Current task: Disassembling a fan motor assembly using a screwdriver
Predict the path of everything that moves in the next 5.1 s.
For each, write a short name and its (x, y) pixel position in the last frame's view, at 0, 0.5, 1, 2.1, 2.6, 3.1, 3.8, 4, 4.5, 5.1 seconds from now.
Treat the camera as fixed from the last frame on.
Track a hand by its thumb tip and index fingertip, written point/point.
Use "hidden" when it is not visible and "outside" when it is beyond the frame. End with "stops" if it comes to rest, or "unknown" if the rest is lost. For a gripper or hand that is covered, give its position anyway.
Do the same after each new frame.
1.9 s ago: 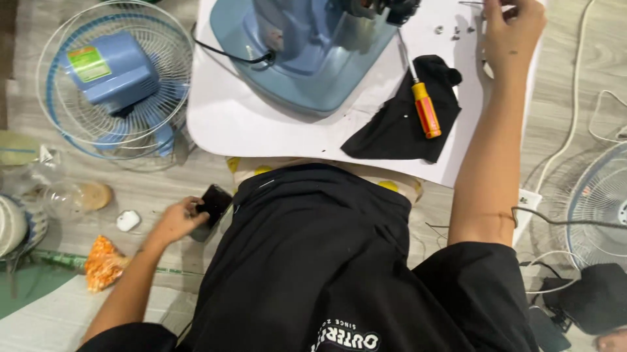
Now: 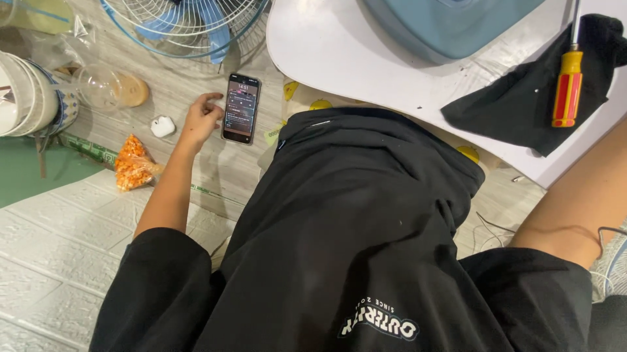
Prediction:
blue fan stand with exposed motor: (451, 22) (451, 22) (451, 22) (451, 22) (451, 22) (451, 22) outside outside outside outside
white lap table: (460, 78) (460, 78) (471, 88) (485, 53) (475, 57) (475, 64) (487, 66) (486, 62) (500, 71) (519, 68)
left hand: (222, 113)/(221, 96) (217, 114)/(218, 98) (278, 26)/(278, 6) outside outside outside outside outside outside outside

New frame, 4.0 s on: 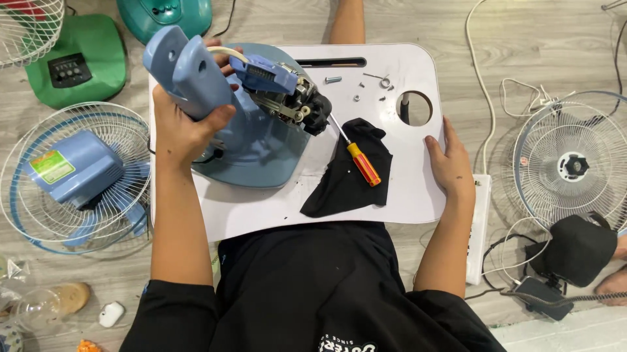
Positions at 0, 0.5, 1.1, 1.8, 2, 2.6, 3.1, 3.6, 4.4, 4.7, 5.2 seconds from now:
blue fan stand with exposed motor: (233, 110) (248, 126) (264, 129) (268, 144) (263, 142) (249, 142) (249, 142) (249, 142) (253, 133) (251, 135) (244, 133)
white lap table: (309, 152) (322, 150) (327, 143) (324, 148) (325, 149) (328, 142) stops
left hand: (247, 113)/(222, 55) (275, 129)/(230, 90) (294, 143)/(236, 96) (221, 132)/(210, 130) (220, 127)/(216, 123) (337, 209)/(341, 204) (335, 173)/(340, 169) (250, 209)/(234, 198) (280, 162)/(232, 124) (280, 164)/(233, 126) (267, 163)/(232, 127)
right hand: (428, 140)/(443, 119) (428, 137)/(443, 118) (431, 141)/(443, 120) (428, 141)/(444, 121) (427, 142)/(445, 121) (404, 150)/(416, 123) (343, 173)/(348, 169) (428, 62)/(426, 55) (405, 77)/(386, 72) stops

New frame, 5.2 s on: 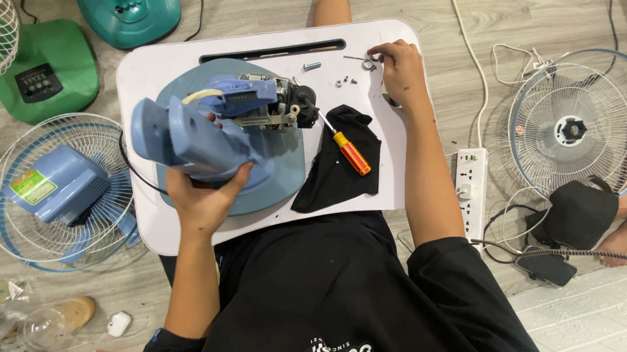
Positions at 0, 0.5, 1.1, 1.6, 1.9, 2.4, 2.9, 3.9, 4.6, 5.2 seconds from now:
blue fan stand with exposed motor: (220, 139) (207, 141) (197, 137) (189, 128) (185, 130) (190, 132) (179, 125) (188, 124) (189, 128) (180, 119)
red and yellow screwdriver: (346, 148) (346, 148) (346, 148) (346, 148) (346, 148) (346, 148) (346, 148) (346, 148) (362, 127) (383, 130)
left hand: (249, 168)/(206, 135) (225, 179)/(183, 122) (236, 156)/(140, 125) (202, 139)/(139, 107) (217, 155)/(144, 106) (214, 157)/(147, 105) (204, 151)/(138, 103) (214, 149)/(154, 110) (179, 161)/(106, 143) (222, 164)/(171, 132)
right hand: (387, 55)/(368, 54) (379, 56)/(373, 45) (283, 148)/(275, 73) (269, 135)/(240, 74) (290, 135)/(247, 73) (315, 122)/(269, 84) (286, 128)/(242, 97) (322, 127)/(310, 88) (358, 134)/(362, 117) (397, 132)/(432, 97)

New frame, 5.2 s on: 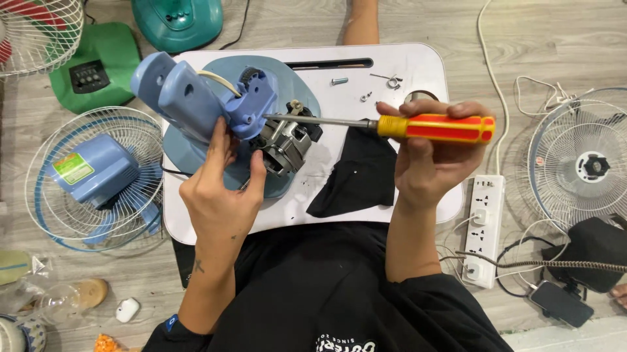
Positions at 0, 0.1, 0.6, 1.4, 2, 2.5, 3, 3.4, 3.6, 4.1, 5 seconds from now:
red and yellow screwdriver: (411, 127) (411, 127) (401, 122) (403, 117) (404, 121) (395, 127) (391, 139) (387, 141) (391, 128) (398, 130) (401, 141)
left hand: (256, 155)/(217, 121) (255, 152)/(219, 122) (257, 142)/(224, 120) (258, 132)/(223, 109) (279, 124)/(227, 104) (270, 123)/(228, 102) (271, 123)/(226, 105) (270, 123)/(226, 105) (269, 124)/(226, 104) (271, 125)/(229, 100) (276, 126)/(233, 96)
right hand: (422, 137)/(457, 108) (421, 139)/(453, 108) (412, 131)/(439, 100) (413, 128)/(443, 98) (432, 148)/(486, 104) (419, 141)/(490, 109) (422, 163)/(467, 123) (424, 162)/(487, 138) (431, 144)/(497, 108) (432, 141)/(506, 98) (440, 161)/(498, 127)

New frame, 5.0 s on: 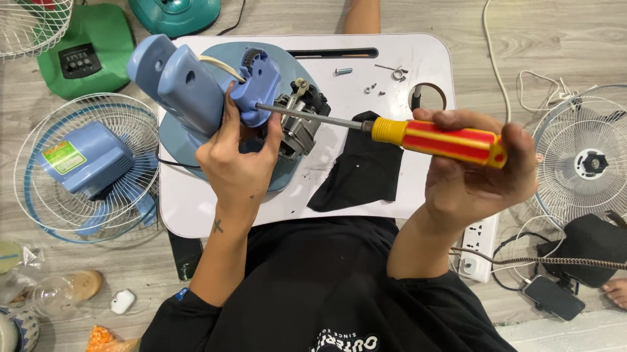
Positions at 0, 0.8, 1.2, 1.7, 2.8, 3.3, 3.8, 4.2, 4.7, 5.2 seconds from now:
red and yellow screwdriver: (409, 135) (416, 124) (416, 132) (414, 123) (411, 136) (414, 131) (414, 129) (413, 122) (411, 138) (416, 134)
right hand: (447, 156)/(511, 123) (451, 137)/(537, 102) (455, 144)/(516, 121) (457, 148)/(532, 99) (444, 170)/(523, 128) (458, 164)/(524, 118) (452, 145)/(523, 119) (455, 132)/(522, 99) (455, 170)/(521, 132) (453, 148)/(532, 113)

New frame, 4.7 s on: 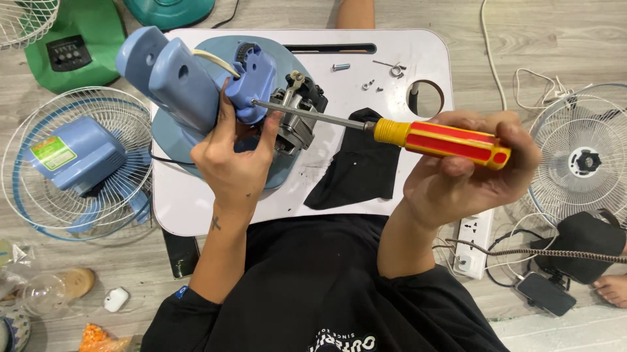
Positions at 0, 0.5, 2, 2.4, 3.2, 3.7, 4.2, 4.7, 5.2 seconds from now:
blue fan stand with exposed motor: (218, 94) (218, 97) (218, 99) (219, 95) (195, 72) (195, 72) (195, 72) (216, 105) (220, 101)
red and yellow screwdriver: (413, 136) (418, 131) (419, 124) (419, 128) (403, 125) (357, 179) (360, 178) (360, 188) (400, 146)
left hand: (276, 114)/(227, 81) (275, 114)/(226, 81) (277, 119)/(226, 88) (265, 131)/(225, 83) (273, 138)/(323, 100) (268, 138)/(287, 133) (273, 135)/(287, 122) (253, 158)/(242, 146) (294, 156)/(273, 132)
right hand: (458, 168)/(525, 130) (455, 146)/(536, 111) (437, 144)/(530, 107) (428, 138)/(537, 126) (402, 137)/(463, 101) (314, 182)/(354, 137) (282, 155)/(310, 134) (283, 153)/(313, 135) (323, 116)/(346, 99)

